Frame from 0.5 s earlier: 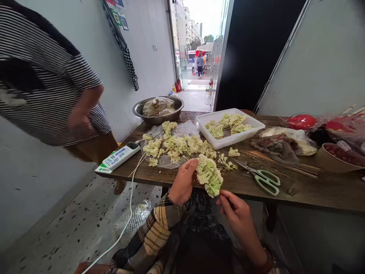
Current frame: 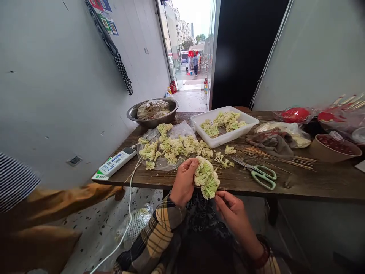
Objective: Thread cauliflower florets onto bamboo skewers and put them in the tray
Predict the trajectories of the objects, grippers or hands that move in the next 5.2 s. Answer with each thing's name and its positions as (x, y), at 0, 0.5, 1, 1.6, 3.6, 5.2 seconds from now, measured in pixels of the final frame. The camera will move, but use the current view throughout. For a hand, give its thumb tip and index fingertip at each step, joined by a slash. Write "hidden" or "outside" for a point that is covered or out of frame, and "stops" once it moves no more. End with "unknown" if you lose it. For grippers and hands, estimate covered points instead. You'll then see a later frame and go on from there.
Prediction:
cauliflower skewer with green stems: (206, 177) (214, 178) (215, 181) (212, 169) (216, 131) (216, 131)
left hand: (200, 161)/(201, 164) (209, 162)/(207, 168) (212, 165)/(209, 170) (201, 161)/(202, 161) (166, 164)/(169, 161) (159, 137)/(159, 138)
right hand: (215, 196)/(213, 201) (221, 194)/(222, 206) (221, 196)/(221, 207) (230, 182)/(224, 183) (246, 167)/(242, 159) (254, 171)/(252, 165)

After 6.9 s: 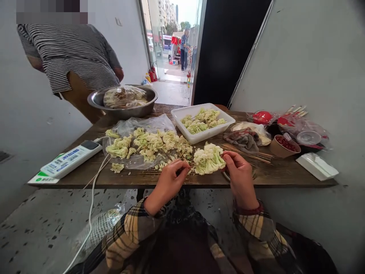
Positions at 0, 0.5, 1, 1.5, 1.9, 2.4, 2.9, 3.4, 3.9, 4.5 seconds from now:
short cauliflower skewer: (209, 159) (187, 165) (185, 162) (185, 171) (186, 170) (187, 168) (190, 165) (180, 147) (198, 138) (192, 112)
left hand: (190, 169)/(192, 172) (178, 172)/(176, 183) (176, 171)/(176, 180) (168, 178)/(170, 173) (173, 179)/(167, 168) (175, 172)/(169, 164) (171, 173)/(176, 174) (177, 166)/(178, 169) (170, 166)/(174, 164) (139, 162)/(143, 161)
right hand: (226, 156)/(222, 155) (201, 159)/(201, 158) (203, 163)/(201, 154) (206, 163)/(202, 161) (206, 163)/(202, 164) (204, 164)/(200, 164) (210, 157)/(205, 153) (179, 167)/(176, 169) (193, 153)/(194, 148) (200, 110)/(202, 114)

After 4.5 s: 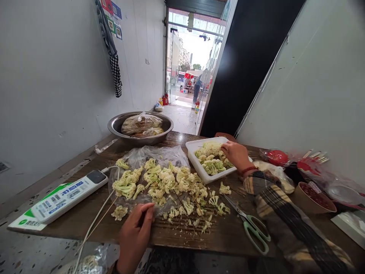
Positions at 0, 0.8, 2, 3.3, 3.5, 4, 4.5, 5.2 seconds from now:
short cauliflower skewer: (213, 149) (203, 152) (202, 154) (206, 156) stops
long cauliflower skewer: (128, 183) (128, 183) (128, 183) (128, 188) (129, 186) (151, 166) (212, 198) (210, 204)
left hand: (153, 210)/(156, 207) (154, 210)/(156, 207) (154, 211)/(157, 209) (102, 232)/(106, 220) (106, 228)/(109, 233) (136, 235)/(143, 230) (190, 261)/(195, 251) (198, 257)/(201, 256)
right hand: (222, 148)/(222, 151) (211, 149)/(208, 149) (204, 156)/(204, 157) (208, 263)/(199, 255) outside/(199, 267) (194, 251)/(186, 243) (201, 232)/(204, 235) (201, 240)/(202, 235)

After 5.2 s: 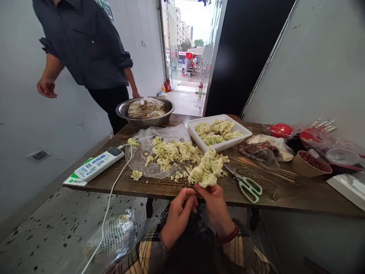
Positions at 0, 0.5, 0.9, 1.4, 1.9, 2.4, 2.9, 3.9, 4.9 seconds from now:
long cauliflower skewer: (208, 168) (207, 173) (205, 176) (198, 176) (197, 179) (193, 180) (183, 178) (179, 173) (182, 171)
green-handled scissors: (244, 183) (244, 183) (244, 183) (244, 183) (244, 183) (244, 183) (244, 183) (245, 186) (214, 194)
small cauliflower floret: hidden hidden hidden (207, 163) (207, 166) (203, 166) (207, 152) hidden hidden
left hand: (195, 197)/(198, 198) (197, 189)/(197, 195) (193, 190)/(193, 197) (187, 192)/(188, 198) (185, 191)/(185, 199) (182, 192)/(184, 197) (173, 187)/(172, 196) (168, 183)/(169, 191) (174, 182)/(176, 187)
right hand: (196, 186)/(198, 184) (196, 191)/(195, 185) (199, 192)/(196, 187) (217, 172)/(212, 171) (213, 175)/(209, 175) (207, 175)/(206, 177) (213, 159)/(212, 155) (249, 194)/(248, 185) (219, 202)/(212, 186)

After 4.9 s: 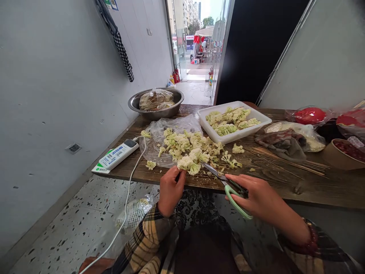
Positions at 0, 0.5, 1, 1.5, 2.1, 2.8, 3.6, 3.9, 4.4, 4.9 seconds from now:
long cauliflower skewer: (193, 161) (191, 159) (191, 158) (192, 157) (189, 156) (192, 156) (195, 147) (203, 151) (210, 150) (210, 149)
green-handled scissors: (227, 184) (225, 179) (224, 176) (224, 170) (223, 173) (247, 163) (250, 161) (244, 158) (243, 151) (232, 146)
left hand: (185, 172)/(187, 176) (189, 168)/(185, 172) (192, 169)/(187, 174) (193, 169)/(189, 175) (188, 168)/(182, 174) (183, 162)/(177, 172) (183, 148)/(184, 150) (193, 147)/(192, 151) (205, 144)/(204, 149) (206, 143)/(204, 148)
right hand: (232, 192)/(224, 177) (228, 187)/(222, 171) (226, 181)/(222, 171) (224, 176)/(224, 172) (227, 178)/(225, 173) (245, 172)/(247, 156) (258, 171)/(252, 155) (261, 168)/(248, 155) (261, 155)/(242, 150) (247, 148)/(238, 148)

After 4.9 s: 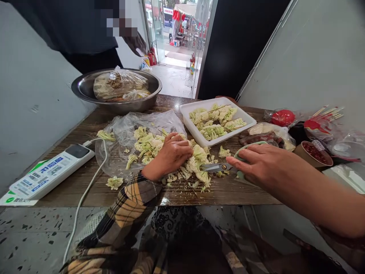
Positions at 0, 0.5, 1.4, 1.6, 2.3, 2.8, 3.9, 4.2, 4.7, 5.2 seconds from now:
long cauliflower skewer: (197, 161) (196, 163) (196, 158) (197, 158) (199, 157) (200, 149) (204, 167) (206, 171) (205, 171) (201, 168)
green-handled scissors: (229, 167) (223, 170) (228, 165) (226, 165) (240, 168) (264, 202) (235, 208) (239, 208) (237, 208) (237, 197)
left hand: (192, 154)/(190, 159) (193, 156)/(190, 162) (191, 152)/(187, 157) (192, 153)/(188, 158) (192, 150)/(188, 156) (181, 156)/(180, 166) (190, 181)/(188, 193) (192, 185)/(190, 195) (190, 185)/(188, 196) (185, 178)/(183, 189)
right hand: (244, 166)/(233, 164) (232, 164)/(225, 166) (238, 167)/(231, 163) (234, 163)/(229, 163) (254, 171)/(241, 164) (258, 206)/(251, 183) (229, 213)/(222, 191) (237, 219)/(220, 198) (238, 218)/(219, 200) (233, 207)/(223, 189)

